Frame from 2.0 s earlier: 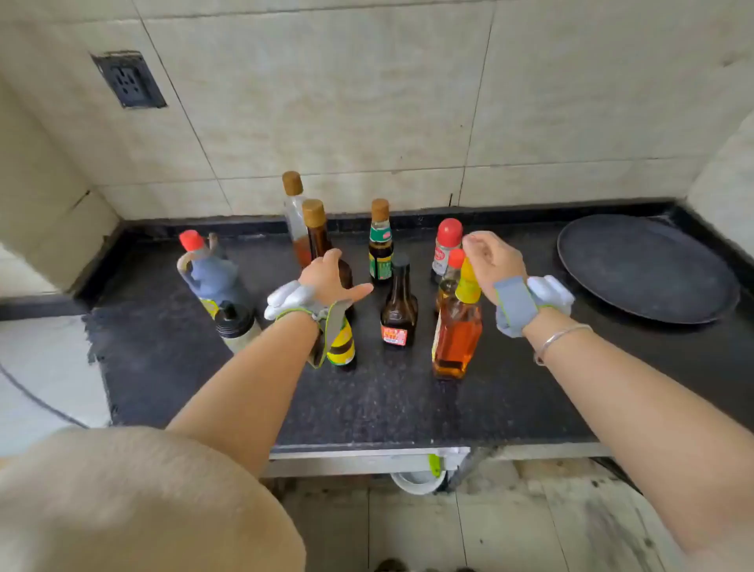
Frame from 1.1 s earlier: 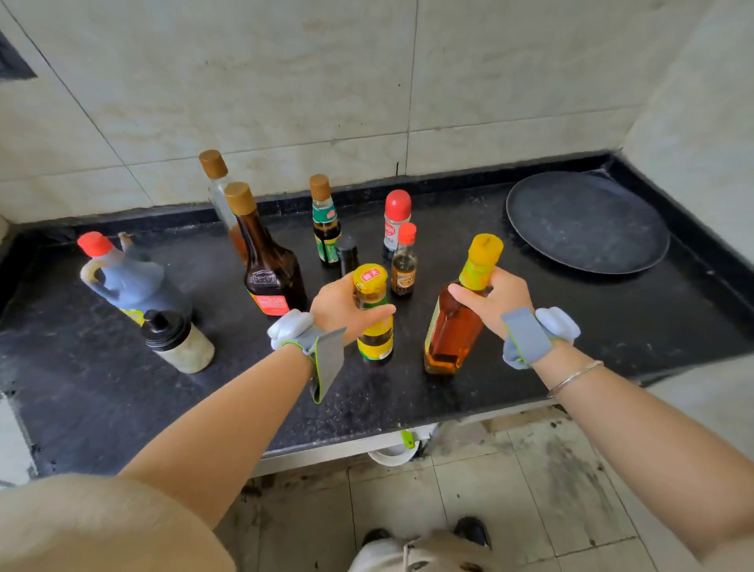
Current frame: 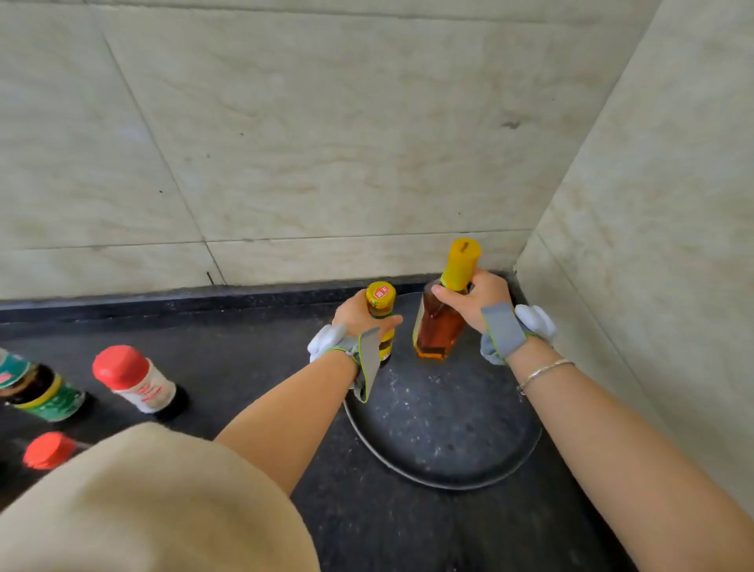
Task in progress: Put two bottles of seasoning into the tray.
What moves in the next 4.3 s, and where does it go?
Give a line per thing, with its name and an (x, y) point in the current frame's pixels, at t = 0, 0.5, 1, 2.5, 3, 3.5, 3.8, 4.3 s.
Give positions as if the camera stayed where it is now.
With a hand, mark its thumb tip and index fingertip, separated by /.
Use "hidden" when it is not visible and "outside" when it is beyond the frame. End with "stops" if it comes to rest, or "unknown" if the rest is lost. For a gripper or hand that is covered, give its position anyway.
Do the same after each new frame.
slim sauce bottle with yellow cap and yellow-green label: (382, 323) (391, 300) stops
tall amber oil bottle with yellow cap: (443, 310) (435, 280) stops
dark sauce bottle with black cap: hidden hidden hidden outside (93, 444) (359, 362) (390, 342) (384, 344)
small glass bottle with red cap: (61, 454) (61, 454) (61, 454) (80, 473) (157, 439) (416, 348) (434, 336) (430, 336)
left hand: (401, 316)/(379, 301) (407, 292)/(384, 284) (395, 304)/(378, 282) outside (102, 407)/(94, 393) (379, 338)/(354, 327) (406, 321)/(382, 311) (400, 328)/(375, 316)
right hand: (432, 285)/(443, 290) (426, 258)/(437, 262) (433, 276)/(449, 258) (53, 464)/(91, 442) (142, 415)/(166, 412) (400, 335)/(415, 330) (423, 326)/(433, 317) (418, 328)/(426, 321)

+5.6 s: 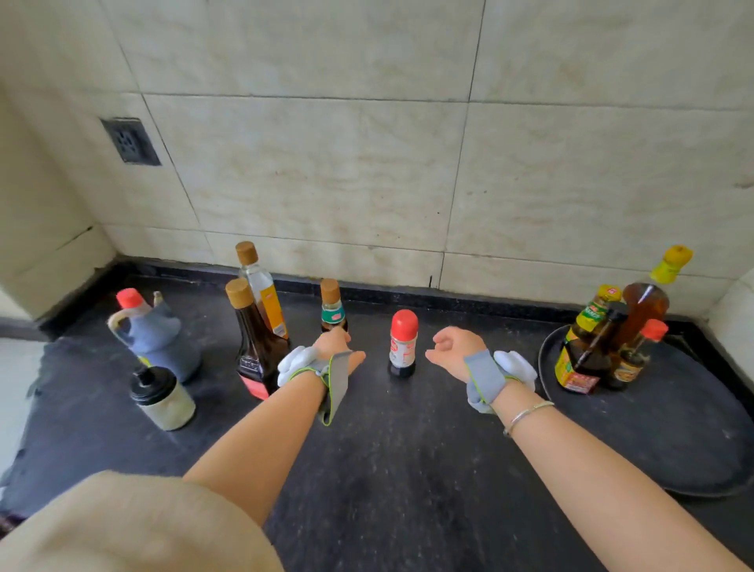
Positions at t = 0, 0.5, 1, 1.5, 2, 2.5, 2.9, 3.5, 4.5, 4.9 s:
green-label sauce bottle with tan cap: (333, 313) (334, 317) (350, 328) (517, 326) (629, 373) (620, 384) (619, 384) (614, 368) stops
short white-label bottle with red domed cap: (403, 343) (400, 339) (411, 347) (608, 358) (688, 386) (658, 393) stops
left hand: (361, 354)/(343, 340) (343, 321)/(316, 308) (358, 335)/(344, 319) (529, 334)/(513, 310) (645, 382)/(611, 355) (632, 395)/(602, 370) (630, 406)/(591, 370) (446, 418)/(430, 397) (260, 314)/(253, 311) (228, 315)/(218, 306)
right hand: (425, 352)/(432, 342) (382, 347)/(412, 321) (395, 347)/(416, 334) (587, 354)/(611, 339) (671, 388)/(686, 372) (645, 397)/(654, 384) (650, 400)/(666, 396) (532, 413)/(543, 403) (305, 308)/(311, 297) (241, 289)/(270, 266)

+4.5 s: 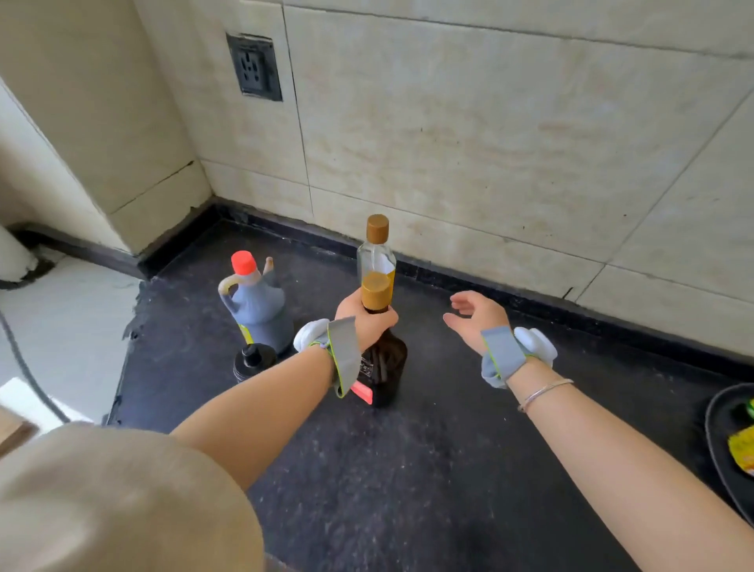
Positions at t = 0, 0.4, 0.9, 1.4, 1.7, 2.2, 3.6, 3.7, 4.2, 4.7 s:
large dark bottle with gold cap and red label: (377, 350) (355, 345) (342, 347) (433, 410) outside outside outside outside outside outside
clear square bottle with gold cap and orange label: (377, 262) (381, 276) (395, 294) (537, 382) outside outside outside outside outside outside
left hand: (392, 316)/(387, 312) (355, 310)/(351, 300) (338, 315)/(334, 305) (462, 385)/(449, 379) (727, 567)/(723, 570) outside outside outside outside outside
right hand: (444, 317)/(448, 302) (364, 275)/(396, 250) (378, 285)/(408, 270) (526, 379)/(562, 347) outside outside outside outside outside outside

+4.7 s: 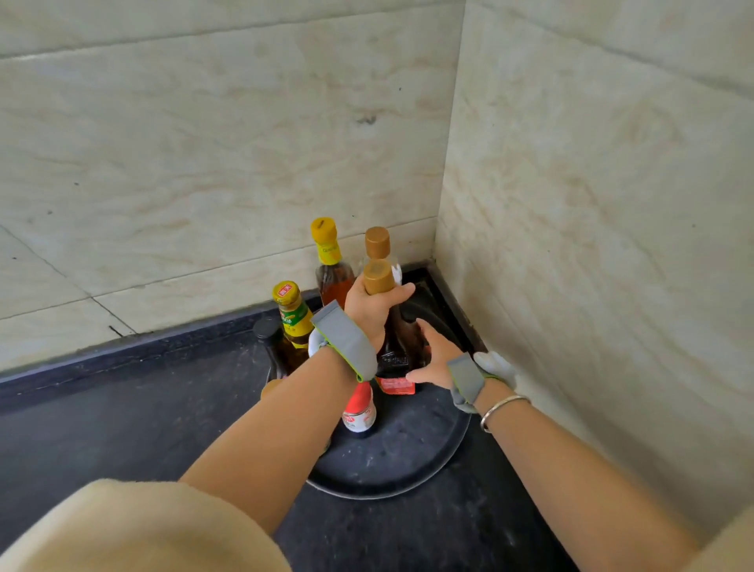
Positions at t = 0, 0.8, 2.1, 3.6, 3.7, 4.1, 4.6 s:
large dark bottle with gold cap and red label: (395, 336) (396, 320) stops
oil sprayer with black lid: outside outside outside outside outside outside (329, 541)
left hand: (412, 290)/(401, 279) (334, 335)/(335, 309) outside unknown
right hand: (406, 375)/(416, 323) (408, 353)/(408, 335) outside outside outside outside (274, 571)/(337, 467)

